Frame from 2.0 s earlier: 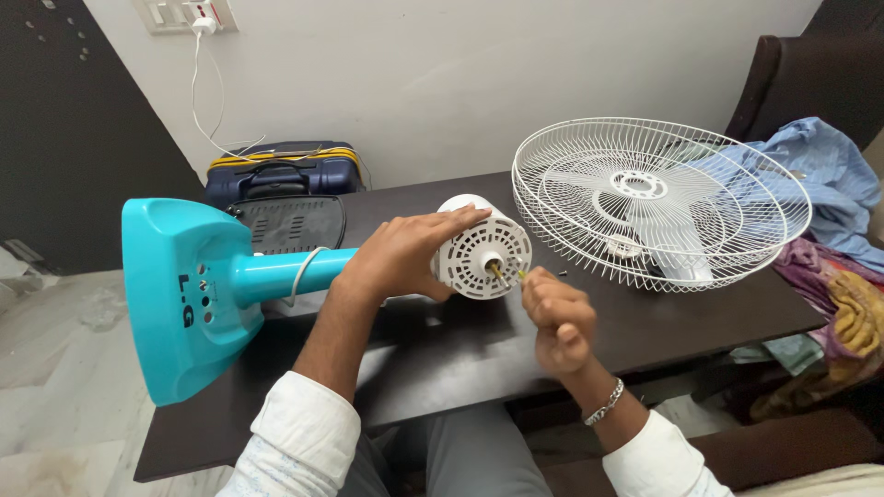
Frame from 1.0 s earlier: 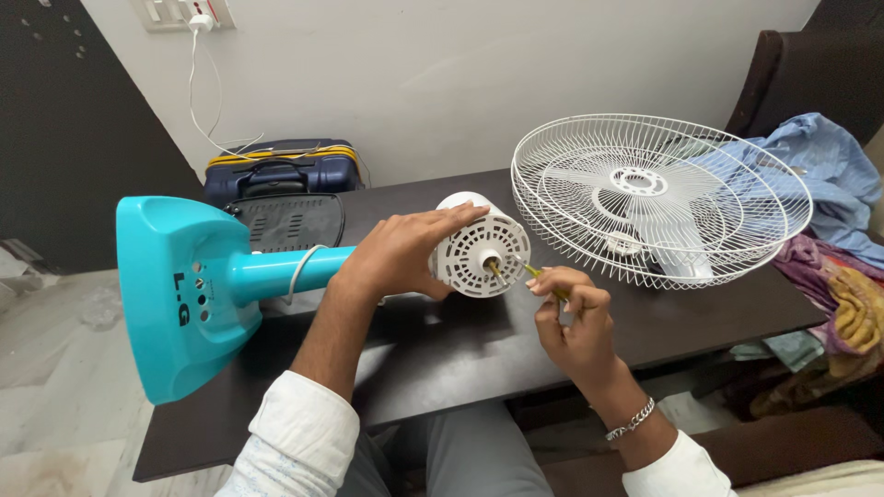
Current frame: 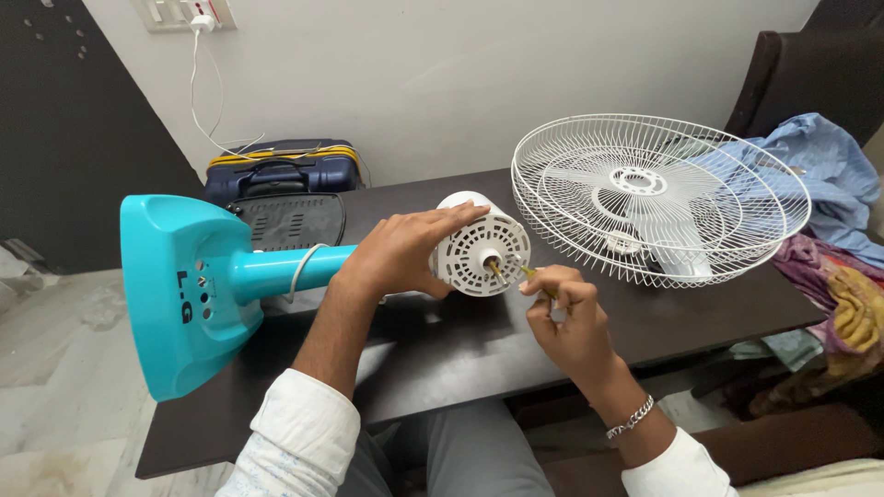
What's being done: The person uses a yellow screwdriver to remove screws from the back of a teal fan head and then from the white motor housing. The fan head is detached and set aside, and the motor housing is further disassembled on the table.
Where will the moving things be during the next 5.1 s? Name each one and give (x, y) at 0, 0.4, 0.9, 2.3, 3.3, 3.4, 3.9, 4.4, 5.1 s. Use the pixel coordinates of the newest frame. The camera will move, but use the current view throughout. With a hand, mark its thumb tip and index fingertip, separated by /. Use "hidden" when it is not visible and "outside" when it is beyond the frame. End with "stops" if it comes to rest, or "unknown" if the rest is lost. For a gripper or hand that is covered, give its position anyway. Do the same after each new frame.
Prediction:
yellow screwdriver: (539, 279) (538, 279) (537, 279) (521, 266) (525, 266) (524, 264) (531, 271) (536, 273) (522, 262)
right hand: (535, 293)/(559, 297) (536, 294)/(560, 298) (533, 294)/(557, 300) (528, 281)/(529, 261) (534, 277)/(530, 247) (531, 275)/(529, 248) (531, 279)/(541, 249) (532, 287)/(552, 267) (529, 279)/(526, 262)

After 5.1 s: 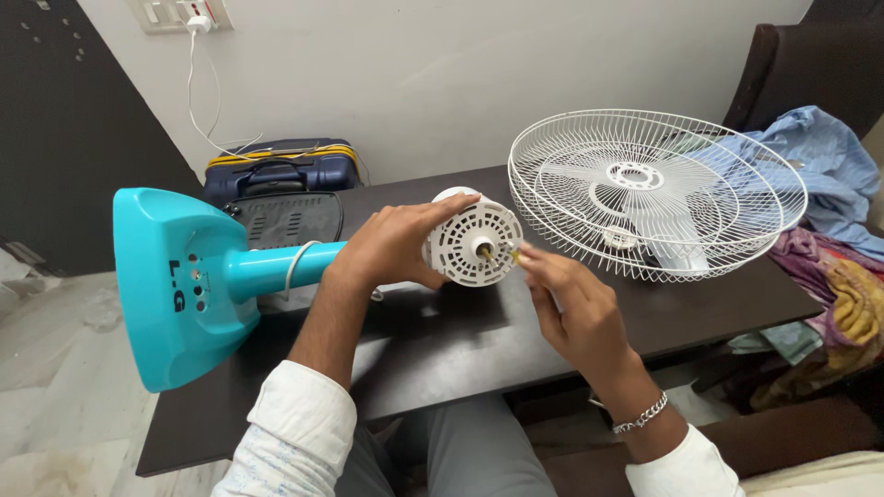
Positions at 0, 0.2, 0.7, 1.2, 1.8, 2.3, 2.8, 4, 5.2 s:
yellow screwdriver: (518, 255) (533, 264) (534, 258) (543, 259) (546, 271) (519, 259) (507, 263) (510, 258) (500, 271)
right hand: (526, 273)/(522, 255) (526, 272)/(539, 245) (542, 268)/(547, 238) (543, 265)/(560, 235) (547, 273)/(563, 266) (579, 294)/(555, 300) (546, 295)/(530, 301) (557, 289)/(536, 292) (475, 314)/(499, 292)

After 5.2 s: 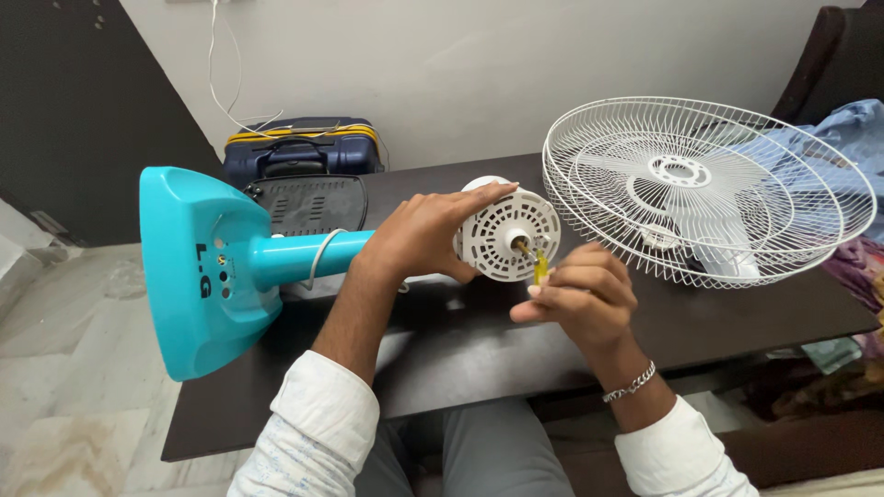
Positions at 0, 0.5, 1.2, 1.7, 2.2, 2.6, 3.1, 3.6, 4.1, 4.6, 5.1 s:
yellow screwdriver: (540, 268) (555, 259) (564, 259) (564, 261) (557, 269) (558, 262) (574, 256) stops
right hand: (512, 313)/(539, 291) (567, 280)/(570, 265) (574, 269)/(583, 248) (567, 275)/(581, 256) (538, 296)/(555, 278) (568, 284)/(567, 263) (574, 264)/(584, 245) (574, 261)/(592, 240) (569, 259)/(600, 226) (566, 274)/(587, 230) (578, 276)/(592, 246)

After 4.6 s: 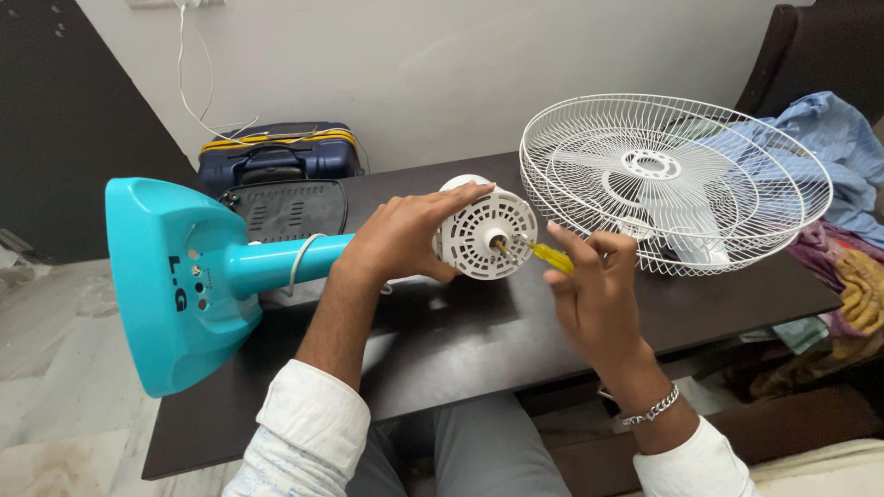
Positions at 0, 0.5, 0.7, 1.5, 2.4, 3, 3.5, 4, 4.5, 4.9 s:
right hand: (542, 271)/(559, 226) (552, 272)/(564, 242) (540, 270)/(558, 242) (553, 260)/(567, 227) (538, 260)/(551, 233) (547, 265)/(561, 235) (539, 267)/(549, 242) (522, 275)/(547, 238) (551, 272)/(556, 246) (530, 258)/(535, 244)

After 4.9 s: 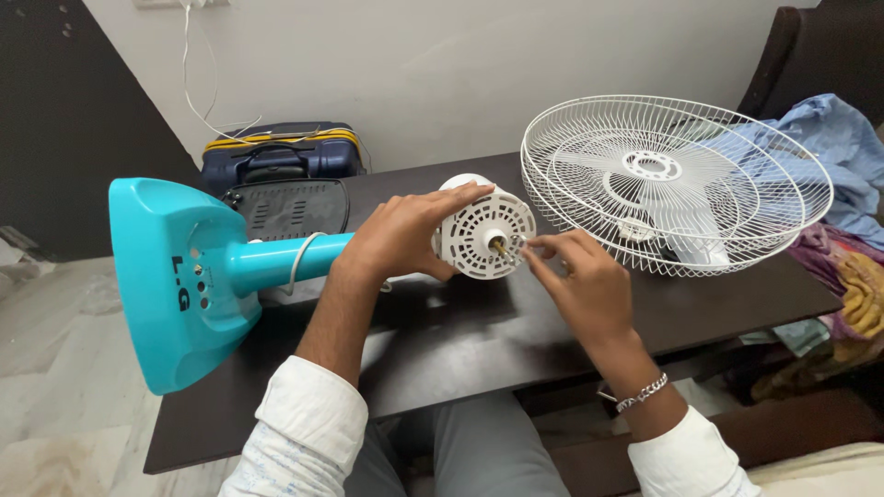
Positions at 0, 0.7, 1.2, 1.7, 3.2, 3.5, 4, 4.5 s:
yellow screwdriver: hidden hidden hidden hidden (533, 254) (549, 252) (572, 230) (570, 224)
left hand: (447, 277)/(489, 187) (448, 278)/(491, 192) (445, 278)/(489, 190) (447, 278)/(487, 181) (504, 222)/(507, 214) (505, 206)/(499, 203) (514, 219)/(511, 208) (519, 217)/(504, 209)
right hand: (530, 257)/(535, 243) (510, 252)/(522, 242) (509, 255)/(523, 240) (510, 253)/(526, 227) (485, 291)/(508, 211) (493, 268)/(533, 187) (531, 225)/(528, 196) (528, 222)/(522, 202)

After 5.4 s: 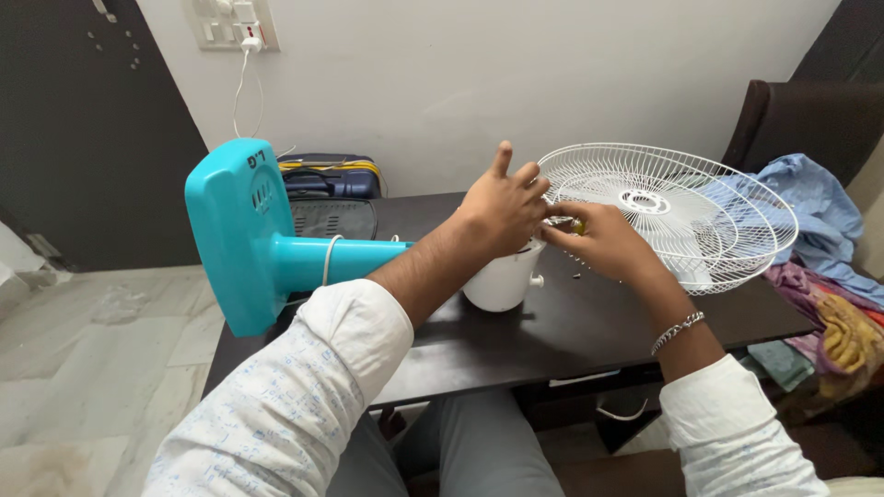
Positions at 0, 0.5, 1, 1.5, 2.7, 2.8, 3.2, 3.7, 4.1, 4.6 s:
yellow screwdriver: (580, 228) (580, 231) (583, 235) (580, 245) (579, 249) (577, 250) (578, 252) (574, 252) (592, 245) (655, 305)
teal fan body with white motor housing: (316, 262) (313, 260) (317, 256) (315, 254) (312, 248) (311, 246) (311, 247) (312, 245) (319, 255) (319, 255)
left hand: (529, 227)/(538, 205) (529, 225)/(540, 210) (531, 225)/(537, 212) (518, 222)/(517, 202) (513, 224)/(519, 211) (512, 221)/(524, 209) (514, 230)/(528, 210) (527, 235)/(522, 215) (574, 215)/(571, 191) (630, 255)/(624, 256)
right hand: (545, 232)/(544, 214) (551, 227)/(548, 215) (544, 236)/(545, 218) (537, 250)/(534, 223) (533, 262)/(537, 224) (533, 262)/(535, 226) (535, 262)/(534, 227) (532, 254)/(537, 220) (558, 229)/(553, 217) (648, 253)/(625, 242)

